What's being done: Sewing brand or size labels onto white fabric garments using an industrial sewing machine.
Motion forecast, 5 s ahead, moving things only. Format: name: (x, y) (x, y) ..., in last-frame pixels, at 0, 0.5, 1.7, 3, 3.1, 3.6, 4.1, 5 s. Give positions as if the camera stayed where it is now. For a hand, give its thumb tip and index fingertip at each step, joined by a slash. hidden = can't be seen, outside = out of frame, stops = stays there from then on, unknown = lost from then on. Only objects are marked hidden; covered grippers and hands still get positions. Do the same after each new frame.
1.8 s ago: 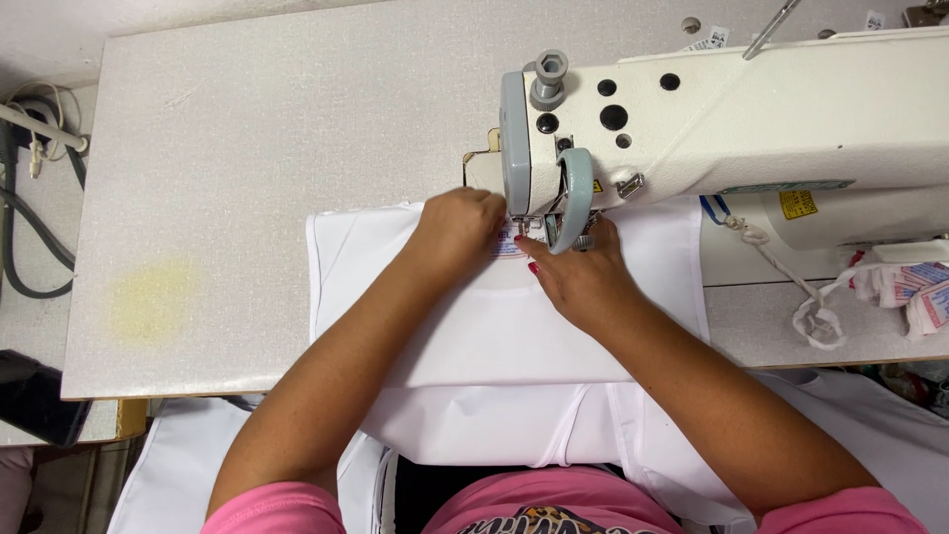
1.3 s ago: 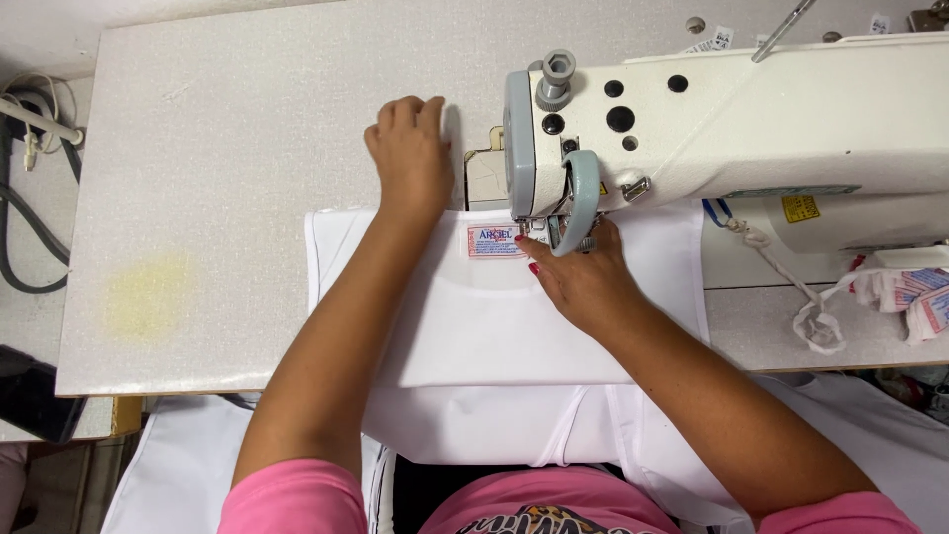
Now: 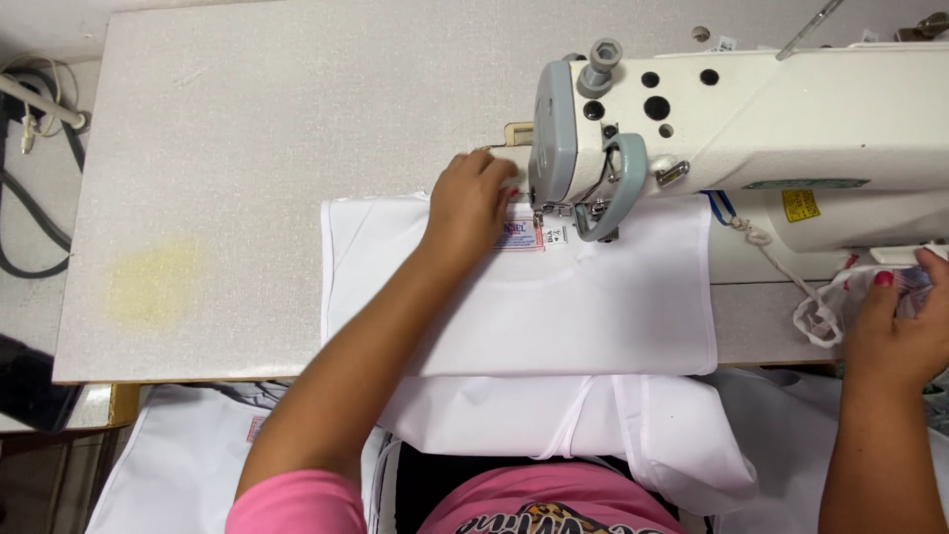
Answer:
red and blue brand label: (515, 236) (515, 236) hidden hidden hidden (509, 241) (508, 240) (502, 221)
left hand: (509, 193)/(514, 177) (414, 134)/(426, 86) (529, 247)/(522, 251) (512, 250)/(523, 246) (514, 251)/(526, 249) (513, 275)/(534, 254) (513, 271)/(535, 255) (510, 246)/(525, 236)
right hand: (890, 283)/(923, 255) (898, 278)/(932, 250) (645, 288)/(637, 283) (540, 252)/(534, 251) (544, 258)/(536, 253) (800, 285)/(794, 268) (881, 279)/(929, 244) (876, 286)/(923, 253)

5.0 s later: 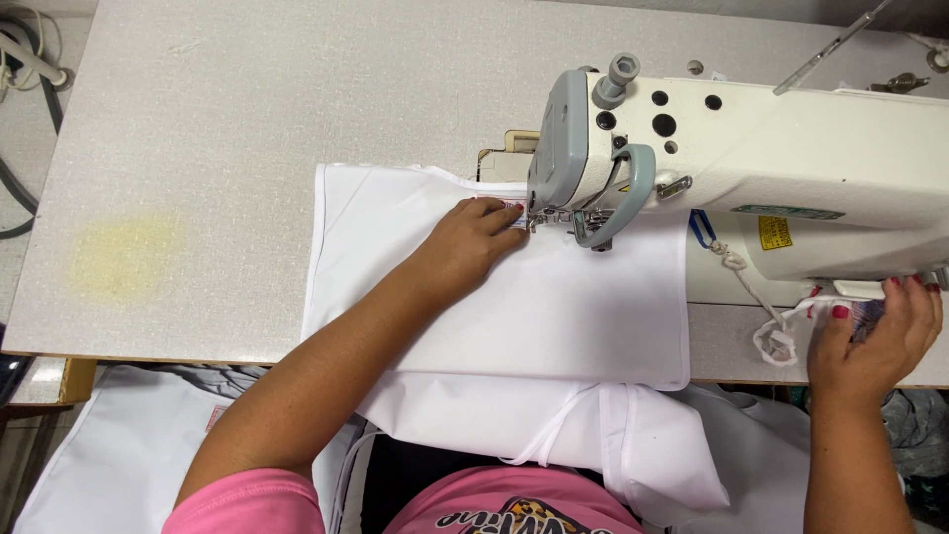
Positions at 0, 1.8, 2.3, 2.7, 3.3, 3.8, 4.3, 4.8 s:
white fabric garment: (504, 320) (506, 328) (517, 354) (571, 356) (559, 360) (548, 355) stops
red and blue brand label: (501, 215) hidden (516, 264) (573, 287) (559, 290) (551, 284) stops
left hand: (507, 241)/(524, 233) (500, 262)/(530, 245) (511, 295)/(540, 277) (568, 318)/(591, 298) (481, 223)/(478, 194) (526, 267)/(540, 267) (528, 271)/(536, 270) (531, 277)/(537, 272)

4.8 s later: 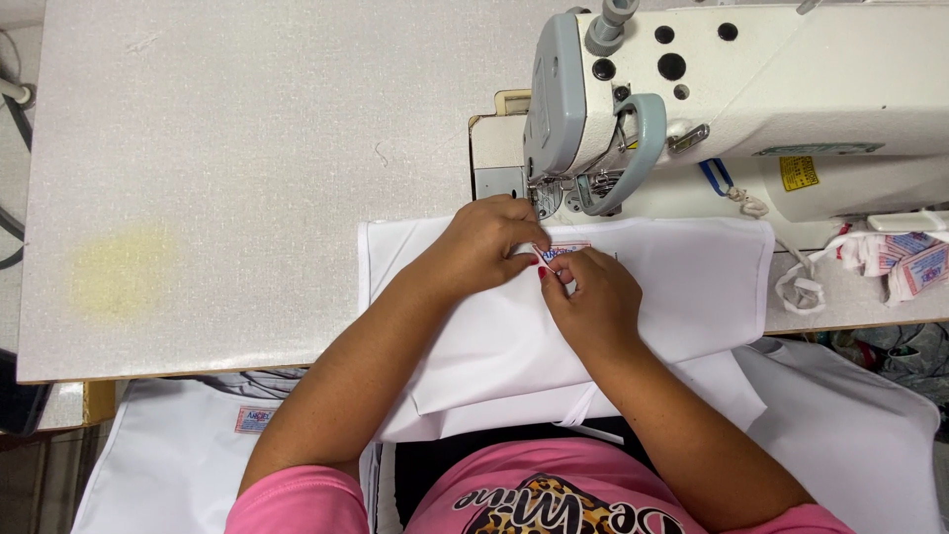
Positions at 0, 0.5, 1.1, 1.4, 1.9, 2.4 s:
white fabric garment: (556, 334) (555, 332) (556, 335) (556, 331) (563, 307) (564, 295)
red and blue brand label: (562, 258) (561, 258) (560, 260) (560, 255) (559, 222) (561, 207)
left hand: (534, 256)/(540, 251) (534, 253)/(539, 252) (528, 232)/(531, 243) (521, 277)/(540, 258) (520, 251)/(536, 226) (520, 239)/(537, 213)
right hand: (549, 273)/(557, 265) (551, 276)/(554, 265) (547, 287)/(546, 278) (552, 291)/(542, 275) (555, 266)/(542, 236) (552, 252)/(538, 221)

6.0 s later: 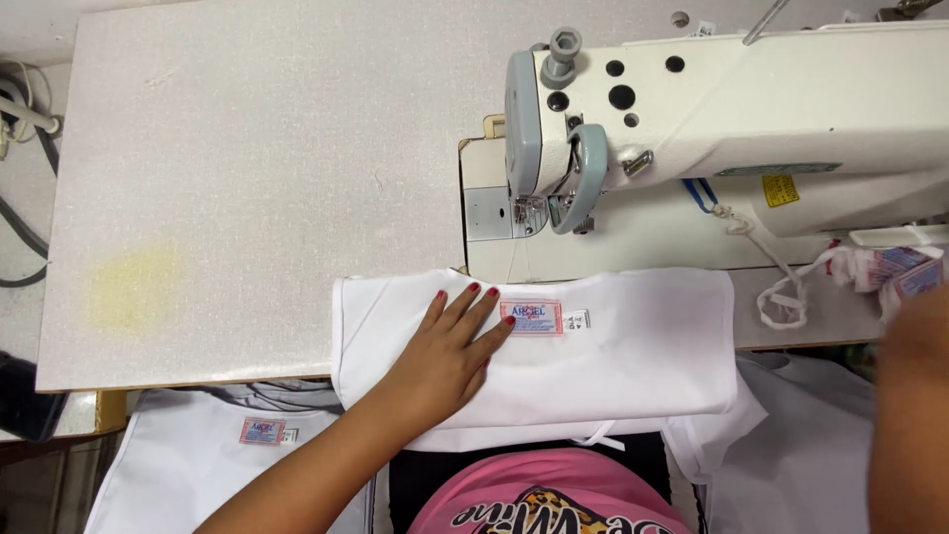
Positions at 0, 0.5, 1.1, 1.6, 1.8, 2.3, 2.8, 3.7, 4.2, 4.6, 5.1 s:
white fabric garment: (537, 371) (531, 372) (528, 374) (525, 373) (519, 372) (519, 372) (519, 372) (519, 381) (515, 380) stops
blue thread snips: (698, 193) (690, 188) (590, 298) (541, 305) (525, 301) (535, 302) (510, 319) (575, 341) (571, 338) (570, 336) (548, 303)
left hand: (484, 355)/(510, 324) (538, 317)/(536, 292) (537, 273)/(528, 280) (519, 250)/(517, 267) (516, 249)/(516, 265) (509, 243)/(513, 258) (510, 243)/(511, 258) (505, 233)/(509, 248) (543, 324)/(551, 297) (535, 298)/(536, 300) (518, 258)/(519, 265)
right hand: (871, 248)/(856, 241) (712, 194)/(702, 183) (587, 298)/(592, 293) (542, 309)/(559, 306) (522, 301)/(543, 305) (532, 297)/(548, 310) (505, 315)/(527, 326) (571, 343)/(583, 360) (574, 333)/(576, 359) (569, 331)/(572, 359) (559, 297)/(571, 328)

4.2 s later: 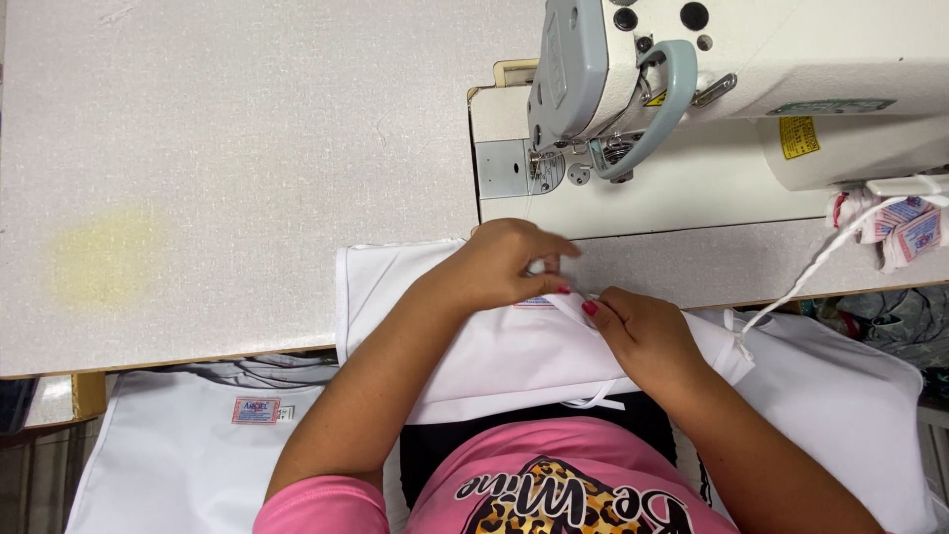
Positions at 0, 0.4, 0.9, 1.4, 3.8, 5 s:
white fabric garment: (537, 347) (535, 346) (533, 346) (529, 346) outside hidden
red and blue brand label: (537, 298) (537, 294) (536, 290) (527, 290) outside hidden
blue thread snips: (596, 301) (601, 298) (586, 261) (538, 266) hidden (624, 116)
white fabric garment: (833, 408) (833, 408) (833, 408) (833, 408) hidden (826, 427)
left hand: (572, 287)/(576, 259) (556, 261)/(557, 263) (540, 219)/(542, 227) (540, 219)/(540, 226) outside (344, 407)/(309, 400)
right hand: (598, 296)/(597, 323) (593, 294)/(593, 323) (588, 258)/(597, 290) (533, 257)/(545, 290) outside (712, 382)/(722, 371)

